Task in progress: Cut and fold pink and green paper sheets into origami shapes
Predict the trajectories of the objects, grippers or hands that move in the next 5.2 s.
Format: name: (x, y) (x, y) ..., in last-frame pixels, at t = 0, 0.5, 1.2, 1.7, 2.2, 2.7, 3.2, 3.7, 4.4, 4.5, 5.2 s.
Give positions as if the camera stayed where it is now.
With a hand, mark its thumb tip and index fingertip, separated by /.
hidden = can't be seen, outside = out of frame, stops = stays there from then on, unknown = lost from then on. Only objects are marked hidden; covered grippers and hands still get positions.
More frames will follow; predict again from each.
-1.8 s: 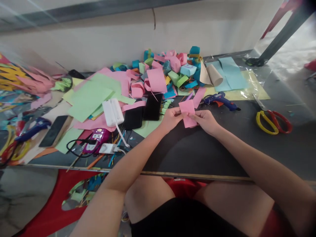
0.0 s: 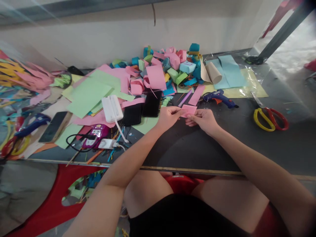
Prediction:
folded pink origami paper: (189, 111) (187, 117) (189, 123) (189, 114) (191, 114) (190, 114) (187, 112) (184, 110) (185, 107) (184, 109) (189, 107)
left hand: (189, 109)/(184, 115) (187, 109)/(184, 117) (190, 116)/(188, 120) (190, 111)/(186, 118) (190, 113)/(186, 120) (189, 112)/(186, 120) (187, 112)/(183, 118) (189, 119)/(188, 106) (181, 108)/(185, 105) (179, 104)/(183, 109) (181, 111)/(181, 112)
right hand: (185, 115)/(187, 117) (186, 115)/(192, 125) (189, 115)/(196, 125) (192, 108)/(189, 115) (193, 107)/(191, 112) (191, 109)/(189, 109) (189, 109)/(189, 110) (186, 116)/(182, 106) (195, 108)/(192, 107) (194, 107)/(192, 109) (202, 100)/(204, 108)

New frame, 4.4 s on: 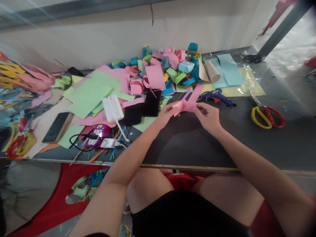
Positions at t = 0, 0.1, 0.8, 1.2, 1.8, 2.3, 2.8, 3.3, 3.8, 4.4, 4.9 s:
folded pink origami paper: (184, 107) (183, 108) (188, 106) (188, 107) (193, 105) (192, 105) (189, 104) (189, 104) (189, 104) (191, 106) (191, 106)
left hand: (180, 107)/(184, 105) (178, 104)/(182, 108) (180, 110)/(180, 111) (181, 112)/(187, 110) (180, 113)/(187, 107) (187, 113)/(184, 103) (187, 108)/(183, 104) stops
right hand: (193, 107)/(191, 106) (193, 106)/(191, 108) (200, 99)/(202, 107) (196, 102)/(194, 105) (197, 102)/(196, 108) (200, 98)/(196, 104) (188, 111)/(200, 92) (194, 107)/(199, 92) (193, 107)/(195, 97) (204, 99)/(197, 103) (198, 103)/(194, 106)

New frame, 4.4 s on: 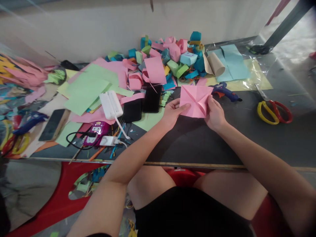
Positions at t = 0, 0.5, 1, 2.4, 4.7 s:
folded pink origami paper: (195, 101) (195, 101) (194, 102) (194, 103) (191, 114)
left hand: (189, 104)/(187, 100) (188, 103)/(186, 100) (190, 104)/(185, 102) (189, 103)/(185, 102) (187, 112)/(187, 97)
right hand: (209, 93)/(201, 98) (203, 98)/(198, 101) (195, 106)/(196, 105) (194, 107)/(196, 105) unknown

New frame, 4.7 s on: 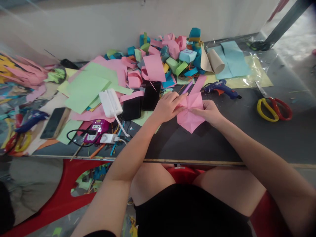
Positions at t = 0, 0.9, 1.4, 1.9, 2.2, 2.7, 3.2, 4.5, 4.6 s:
folded pink origami paper: (190, 111) (188, 108) (191, 119) (186, 116) (187, 115) (185, 113) stops
left hand: (186, 109)/(186, 95) (176, 92)/(170, 105) (187, 110)/(190, 110) (181, 131)/(185, 121) (180, 126)/(182, 123) (179, 115)/(175, 120) (176, 118)/(173, 120) (179, 127)/(182, 120) (180, 132)/(181, 119)

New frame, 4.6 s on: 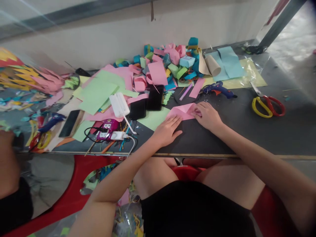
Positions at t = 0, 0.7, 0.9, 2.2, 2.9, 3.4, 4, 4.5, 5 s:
folded pink origami paper: (184, 112) (186, 112) (186, 112) (190, 119) (190, 121) (188, 121) (190, 121) (189, 121) (193, 120)
left hand: (181, 130)/(183, 118) (181, 134)/(179, 118) (175, 132)/(176, 120) (186, 129)/(189, 125) (185, 130)/(186, 130) (184, 122)/(184, 124) (181, 124)/(180, 126) (181, 120)/(176, 125) (181, 125)/(182, 127)
right hand: (193, 112)/(193, 112) (189, 131)/(187, 117) (196, 130)/(194, 117) (192, 128)/(189, 127) (197, 127)/(194, 128) (196, 120)/(195, 121) (200, 122)/(201, 124) (201, 122)/(201, 124) (200, 121)/(203, 117)

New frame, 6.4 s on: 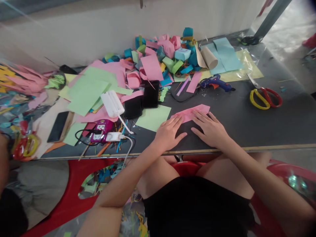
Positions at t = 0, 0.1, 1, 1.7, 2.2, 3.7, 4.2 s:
left hand: (186, 132)/(183, 118) (185, 132)/(183, 117) (196, 136)/(188, 119) (187, 132)/(182, 121) (180, 118)/(184, 112) (188, 118)/(190, 119) (188, 118)/(188, 118)
right hand: (192, 127)/(189, 116) (193, 127)/(190, 114) (192, 125)/(190, 113) (201, 121)/(195, 114) (197, 115)/(190, 112) (197, 113)/(195, 113) (197, 117)/(193, 117)

